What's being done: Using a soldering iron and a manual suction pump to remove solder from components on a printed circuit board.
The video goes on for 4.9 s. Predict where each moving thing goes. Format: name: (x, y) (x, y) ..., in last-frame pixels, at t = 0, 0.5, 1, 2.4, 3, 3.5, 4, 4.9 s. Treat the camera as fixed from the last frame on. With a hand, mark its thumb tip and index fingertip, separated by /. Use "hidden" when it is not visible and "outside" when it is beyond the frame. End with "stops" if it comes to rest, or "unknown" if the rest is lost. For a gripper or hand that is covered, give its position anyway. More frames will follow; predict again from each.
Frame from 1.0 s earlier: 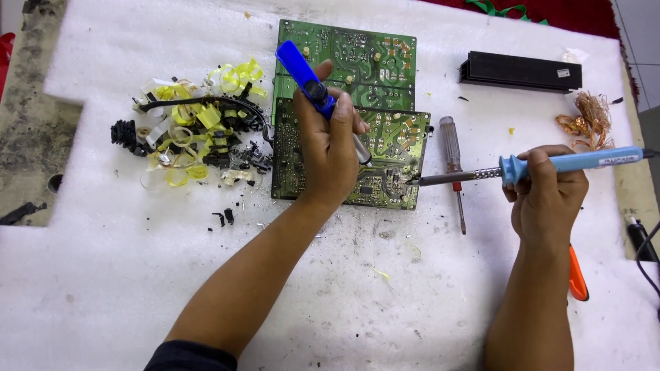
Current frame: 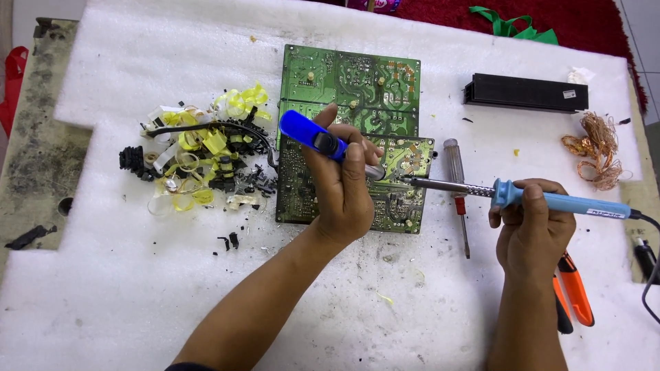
blue desoldering suction pump: (332, 146) (348, 148) (361, 128) (353, 135) (358, 139) (364, 144) (373, 153) (313, 129)
light blue soldering iron: (516, 196) (534, 198) (531, 199) (522, 207) (521, 210) (520, 204) (559, 193) (521, 190)
left hand: (353, 148)/(339, 112) (369, 154)/(354, 117) (377, 134)/(369, 95) (370, 142)/(361, 104) (375, 144)/(365, 108) (381, 151)/(373, 114) (393, 163)/(390, 130) (299, 109)/(322, 98)
right hand: (531, 183)/(520, 190) (551, 187)/(541, 193) (544, 187)/(534, 193) (524, 204)/(525, 197) (519, 210)/(519, 202) (526, 196)/(523, 196) (587, 178)/(565, 189) (537, 174)/(526, 182)

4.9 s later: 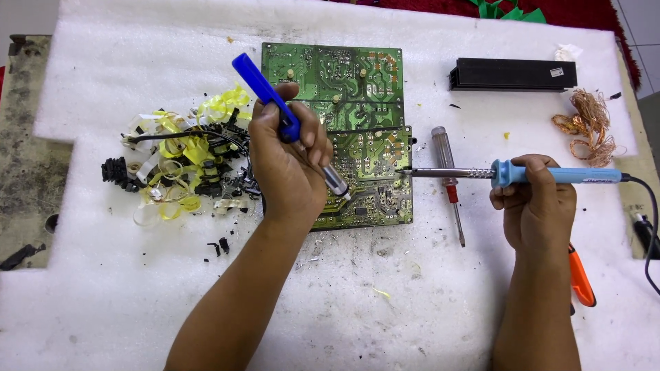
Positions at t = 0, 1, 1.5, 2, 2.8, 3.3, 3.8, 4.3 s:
blue desoldering suction pump: (291, 128) (329, 129) (335, 132) (338, 134) (325, 144) (311, 137) (321, 132) (328, 136)
left hand: (275, 108)/(297, 95) (345, 131)/(339, 104) (352, 137)/(342, 105) (355, 139)/(345, 108) (279, 140)/(346, 168) (305, 121)/(313, 87) (322, 128)/(333, 109) (332, 132)/(343, 114)
right hand: (527, 157)/(517, 166) (522, 167)/(515, 171) (513, 172)/(509, 173) (510, 174)/(508, 172) (540, 159)/(520, 171) (533, 158)/(515, 169) stops

